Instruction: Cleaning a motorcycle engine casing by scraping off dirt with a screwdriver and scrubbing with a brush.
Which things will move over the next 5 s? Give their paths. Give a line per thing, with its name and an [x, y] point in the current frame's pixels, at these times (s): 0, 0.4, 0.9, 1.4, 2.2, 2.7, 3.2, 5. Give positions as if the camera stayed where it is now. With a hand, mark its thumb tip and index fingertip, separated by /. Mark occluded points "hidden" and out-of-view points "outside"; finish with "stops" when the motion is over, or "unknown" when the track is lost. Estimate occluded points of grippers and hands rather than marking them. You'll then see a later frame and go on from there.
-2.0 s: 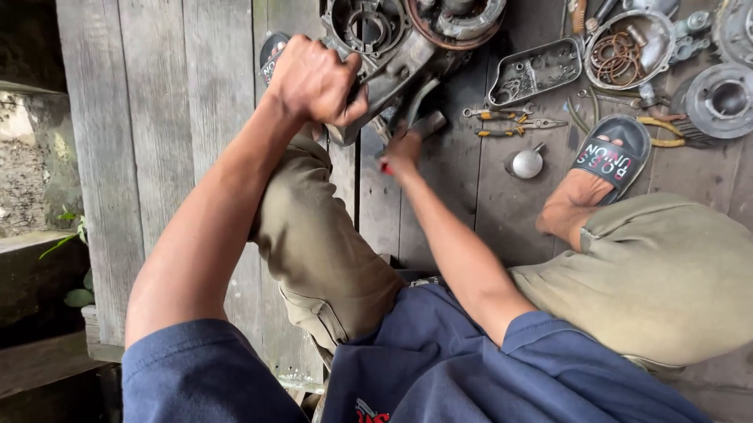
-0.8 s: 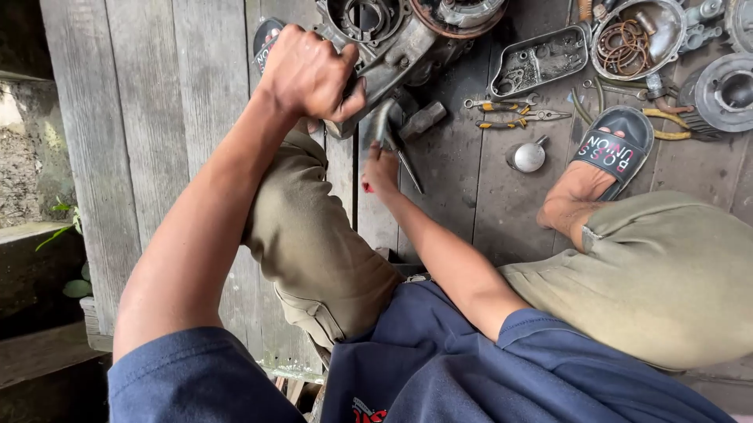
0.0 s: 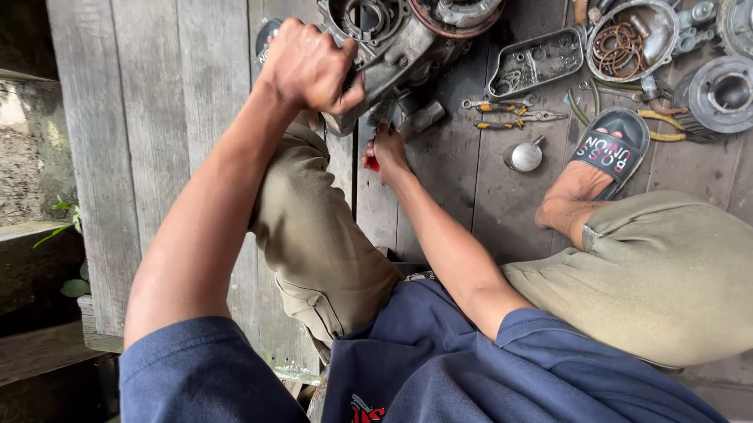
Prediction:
wire brush with red handle: [381, 123] [386, 117] [394, 123] [513, 98] [557, 4] outside outside hidden
grey metal engine casing: [401, 43] [399, 38] [395, 45] [391, 66] [403, 51] [400, 42] [403, 36] [402, 30]
left hand: [354, 73]/[327, 61] [355, 72]/[326, 58] [352, 85]/[325, 65] [352, 91]/[323, 79] [355, 75]/[327, 66] [356, 70]/[328, 62] [360, 65]/[334, 54] [373, 64]/[345, 50]
right hand: [385, 120]/[375, 134] [388, 117]/[378, 132] [393, 129]/[387, 144] [525, 102]/[544, 118] [585, 25]/[596, 26] outside outside unknown

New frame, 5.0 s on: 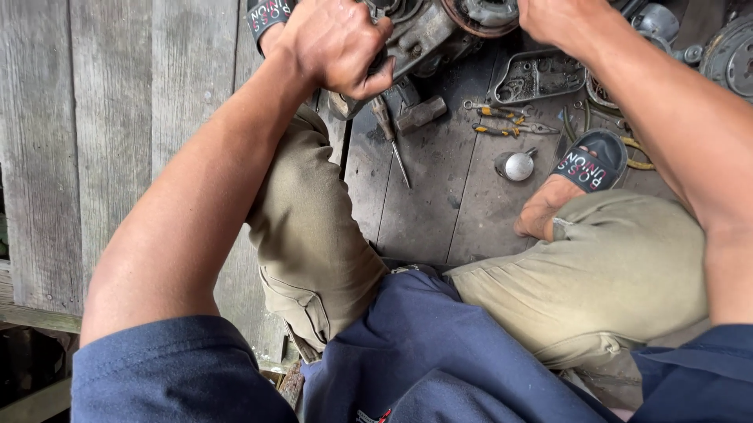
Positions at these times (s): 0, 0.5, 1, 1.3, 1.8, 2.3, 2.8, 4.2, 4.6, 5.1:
wire brush with red handle: hidden hidden hidden [517, 16] [542, 29] [527, 34] [518, 23] [509, 21] [528, 7] [506, 13]
left hand: [389, 59]/[362, 39] [381, 61]/[357, 38] [376, 59]/[351, 37] [376, 54]/[352, 36] [376, 57]/[362, 45] [373, 56]/[362, 41] [373, 59]/[350, 37] [359, 59]/[335, 37] stops

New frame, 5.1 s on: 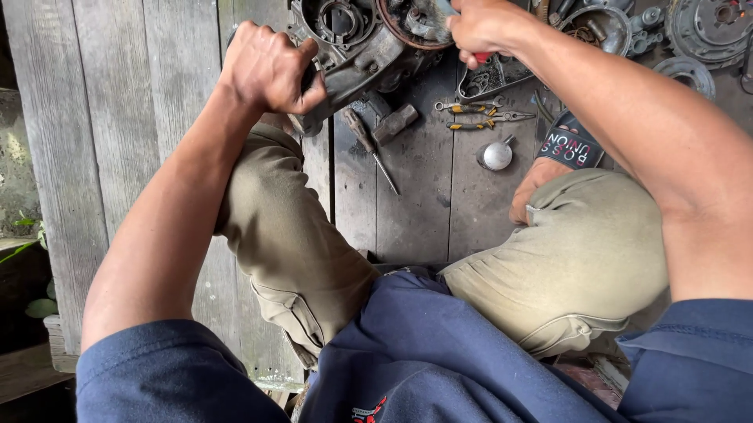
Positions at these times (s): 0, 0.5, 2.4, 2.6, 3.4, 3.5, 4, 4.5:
wire brush with red handle: [447, 12] [466, 23] hidden [474, 13] hidden hidden hidden [456, 5]
left hand: [313, 72]/[292, 63] [315, 71]/[292, 63] [318, 73]/[295, 64] [318, 74]/[295, 63] [330, 78]/[305, 61] stops
right hand: [453, 22]/[452, 10] [477, 26]/[495, 46] unknown

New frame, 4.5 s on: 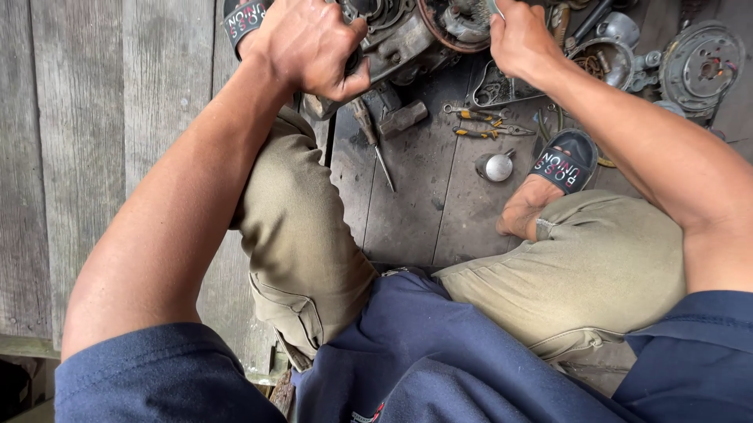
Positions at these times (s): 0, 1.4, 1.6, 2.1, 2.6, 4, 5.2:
wire brush with red handle: [495, 8] hidden [515, 2] outside hidden outside hidden

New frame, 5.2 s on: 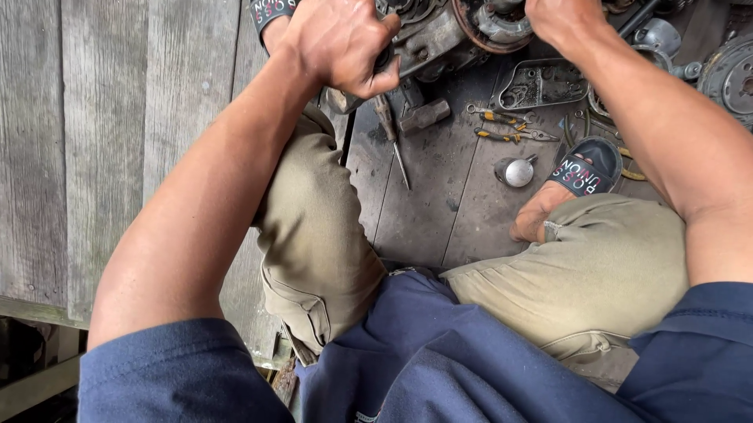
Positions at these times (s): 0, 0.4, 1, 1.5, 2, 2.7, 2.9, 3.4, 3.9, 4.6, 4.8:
wire brush with red handle: hidden hidden hidden outside outside outside outside outside outside outside [509, 4]
grey metal engine casing: [438, 28] [434, 34] [433, 35] [433, 34] [432, 34] [434, 38] [428, 34] [423, 49] [421, 65] [427, 64] [415, 76]
left hand: [393, 66]/[371, 35] [388, 67]/[366, 38] [391, 63]/[364, 40] [388, 61]/[360, 43] [392, 62]/[362, 46] [389, 62]/[359, 46] [387, 66]/[357, 45] [400, 74]/[368, 51] [380, 91]/[346, 67] [353, 69]/[336, 50] [344, 76]/[326, 52]
right hand: outside/[528, 15] outside/[559, 14] outside [538, 7]/outside [555, 9]/outside [556, 7]/outside [551, 22]/outside [559, 24]/outside [538, 16]/outside [519, 47]/[508, 4] [535, 42]/[514, 1]

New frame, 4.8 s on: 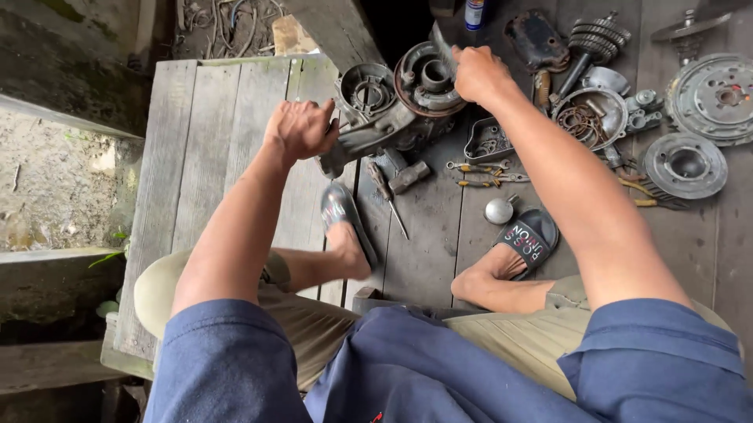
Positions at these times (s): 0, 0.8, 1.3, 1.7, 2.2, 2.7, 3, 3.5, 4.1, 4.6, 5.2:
wire brush with red handle: [448, 55] [432, 36] [437, 44] [440, 51] [441, 52] [448, 79] [454, 82] [442, 50] [441, 48] [442, 38] hidden
grey metal engine casing: [389, 114] [363, 77] [348, 66] [342, 68] [340, 80] [337, 76] [340, 70] [350, 59] [351, 67] [354, 62] [358, 65]
left hand: [335, 119]/[323, 106] [318, 87]/[317, 100] [300, 92]/[309, 106] [301, 89]/[307, 106] [298, 94]/[302, 108] [293, 86]/[302, 102] [298, 84]/[306, 102] [305, 92]/[308, 101] [305, 91]/[308, 101] [306, 84]/[310, 93] [307, 75]/[314, 84]
right hand: [472, 76]/[455, 54] [441, 66]/[438, 43] [449, 77]/[449, 51] [450, 80]/[451, 57] [451, 67]/[455, 61] [451, 102]/[461, 87] [463, 108]/[465, 90] [450, 75]/[453, 57] [452, 72]/[454, 55] [450, 61]/[455, 41] [448, 72]/[449, 70]

